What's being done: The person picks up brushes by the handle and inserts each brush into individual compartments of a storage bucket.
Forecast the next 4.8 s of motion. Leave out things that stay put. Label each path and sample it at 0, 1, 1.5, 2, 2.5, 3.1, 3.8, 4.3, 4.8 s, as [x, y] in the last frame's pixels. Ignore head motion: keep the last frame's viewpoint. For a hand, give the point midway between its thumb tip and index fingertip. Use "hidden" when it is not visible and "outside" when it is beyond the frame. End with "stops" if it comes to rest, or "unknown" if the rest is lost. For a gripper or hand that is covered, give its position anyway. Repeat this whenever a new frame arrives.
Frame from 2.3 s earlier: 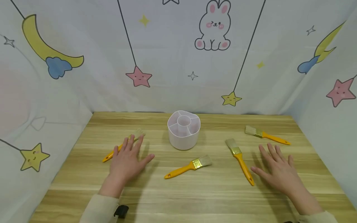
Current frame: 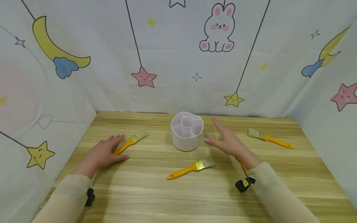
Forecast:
yellow-handled paintbrush: [128, 144] [129, 145] [130, 145] [131, 145] [131, 144] [131, 138] [144, 121] [159, 110] [172, 102]
left hand: [125, 145] [127, 145] [128, 145] [128, 144] [127, 144] [128, 138] [142, 121] [157, 109] [168, 103]
right hand: [205, 128] [194, 128] [193, 128] unknown

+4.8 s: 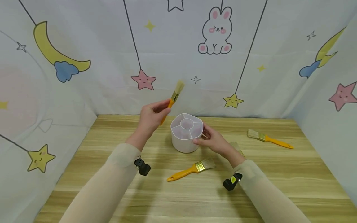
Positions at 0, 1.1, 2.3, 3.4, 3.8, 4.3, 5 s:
yellow-handled paintbrush: [171, 104] [182, 107] [183, 114] [181, 117] [180, 119] stops
left hand: [168, 105] [179, 107] [180, 115] [179, 118] [178, 118] [174, 116] [168, 127]

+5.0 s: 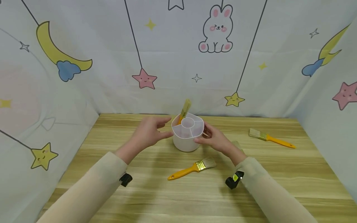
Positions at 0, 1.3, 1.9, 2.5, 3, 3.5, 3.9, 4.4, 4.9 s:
yellow-handled paintbrush: [192, 168] [192, 168] [192, 168] [193, 168] [194, 170] [193, 171] [192, 169] [188, 164] [179, 148]
left hand: [169, 126] [183, 165] [189, 168] [189, 168] [190, 169] [190, 169] [188, 168] [185, 162] [175, 148]

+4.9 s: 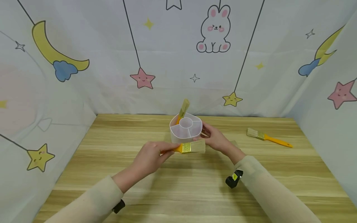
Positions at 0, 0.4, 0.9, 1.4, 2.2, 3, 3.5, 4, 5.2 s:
yellow-handled paintbrush: [178, 149] [180, 131] [187, 111] [192, 104] [192, 110] [193, 113] [192, 116] [189, 122] [188, 123]
left hand: [175, 148] [177, 133] [183, 112] [190, 103] [189, 109] [190, 114] [189, 117] [190, 119] [174, 120]

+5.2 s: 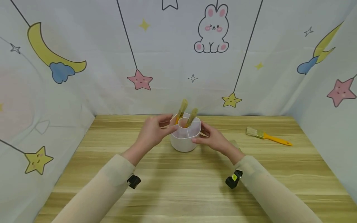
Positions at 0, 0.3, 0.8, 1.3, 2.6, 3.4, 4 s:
yellow-handled paintbrush: [237, 152] [237, 152] [237, 152] [237, 152] [237, 152] [238, 160] [237, 161]
left hand: [173, 121] [170, 125] [165, 125] [167, 127] [172, 131] [173, 132] [173, 134]
right hand: [192, 129] [192, 129] [194, 129] [207, 130] [227, 148] [233, 155] [231, 154]

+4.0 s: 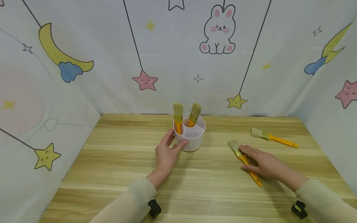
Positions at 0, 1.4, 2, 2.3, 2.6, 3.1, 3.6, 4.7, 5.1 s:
yellow-handled paintbrush: [245, 161] [238, 159] [237, 156] stops
right hand: [236, 155] [229, 154] [226, 150] [232, 148] [233, 150] stops

